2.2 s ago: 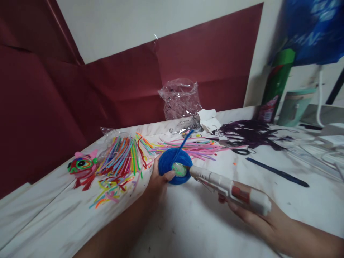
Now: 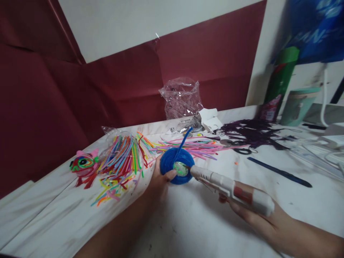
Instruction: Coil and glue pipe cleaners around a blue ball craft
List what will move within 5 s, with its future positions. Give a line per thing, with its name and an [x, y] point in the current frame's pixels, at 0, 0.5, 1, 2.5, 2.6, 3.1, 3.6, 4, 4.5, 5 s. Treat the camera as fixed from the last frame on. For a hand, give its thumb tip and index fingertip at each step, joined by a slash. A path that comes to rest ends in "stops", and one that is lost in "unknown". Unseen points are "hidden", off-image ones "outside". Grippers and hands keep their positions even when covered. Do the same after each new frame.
blue pipe-cleaner-wrapped ball: [177, 166] [176, 165] [176, 164] [180, 168] [180, 167] [169, 160] [175, 165] [179, 169] [182, 169] [182, 171]
white hot glue gun: [231, 188] [231, 188] [230, 188] [228, 191] [227, 191] [211, 190] [211, 207] stops
left hand: [175, 171]/[166, 152] [175, 170]/[165, 152] [175, 170]/[165, 152] [183, 176]/[171, 155] [180, 173]/[169, 154] [168, 162]/[158, 150] [179, 172]/[165, 154] [186, 178]/[170, 155] [190, 180]/[174, 156] [186, 176]/[171, 158]
right hand: [229, 199]/[223, 204] [229, 199]/[224, 205] [229, 199]/[221, 202] [224, 206]/[219, 202] [226, 206]/[220, 199] [217, 196]/[217, 194] unknown

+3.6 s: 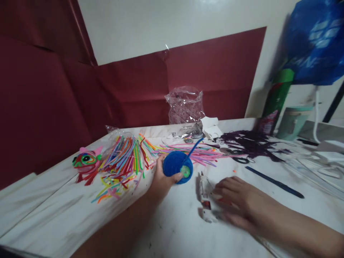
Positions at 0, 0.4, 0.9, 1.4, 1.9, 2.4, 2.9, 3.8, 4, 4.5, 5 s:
blue pipe-cleaner-wrapped ball: [178, 167] [182, 170] [185, 171] [184, 173] [185, 172] [185, 172] [186, 173] [185, 172] [186, 174] stops
left hand: [182, 173]/[168, 156] [188, 180]/[173, 158] [192, 182]/[177, 158] [188, 178]/[174, 160] [190, 180]/[175, 160] [189, 178]/[174, 161] [191, 180]/[175, 161] [189, 178]/[174, 161] [191, 179]/[173, 162] [189, 179]/[174, 161] [192, 180]/[174, 160]

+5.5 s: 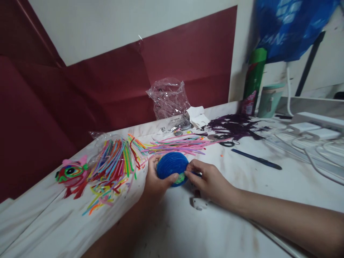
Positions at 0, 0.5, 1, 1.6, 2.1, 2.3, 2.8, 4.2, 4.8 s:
left hand: [177, 174]/[161, 158] [177, 173]/[164, 160] [181, 174]/[163, 159] [178, 173]/[162, 159] [178, 172]/[161, 159] [176, 172]/[161, 159] [179, 173]/[161, 161] [171, 166]/[163, 160] [176, 170]/[164, 161]
right hand: [187, 172]/[189, 177] [188, 168]/[190, 171] [189, 169]/[190, 173] [189, 170]/[190, 175] [188, 170]/[188, 174] [187, 171]/[189, 176] [189, 173]/[191, 178] [189, 162]/[188, 166] [189, 173]/[190, 177]

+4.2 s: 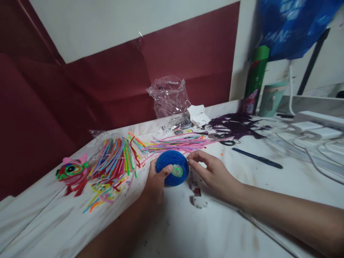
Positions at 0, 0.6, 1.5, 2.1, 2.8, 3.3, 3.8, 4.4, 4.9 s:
blue pipe-cleaner-wrapped ball: [173, 168] [174, 168] [177, 168] [177, 167] [177, 167] [175, 170] [171, 166] [165, 163] [165, 163]
left hand: [171, 164]/[164, 159] [176, 169]/[164, 159] [167, 161]/[166, 160] [181, 171]/[168, 157] [180, 172]/[168, 158] [179, 171]/[166, 160] [166, 160]/[165, 156] [160, 159]/[158, 155] [160, 157]/[158, 155]
right hand: [190, 160]/[188, 164] [190, 171]/[191, 176] [190, 170]/[192, 176] [192, 167]/[193, 172] [192, 167]/[194, 173] [190, 174]/[191, 178] [191, 163]/[191, 168] [194, 165]/[197, 172] [220, 197]/[213, 193]

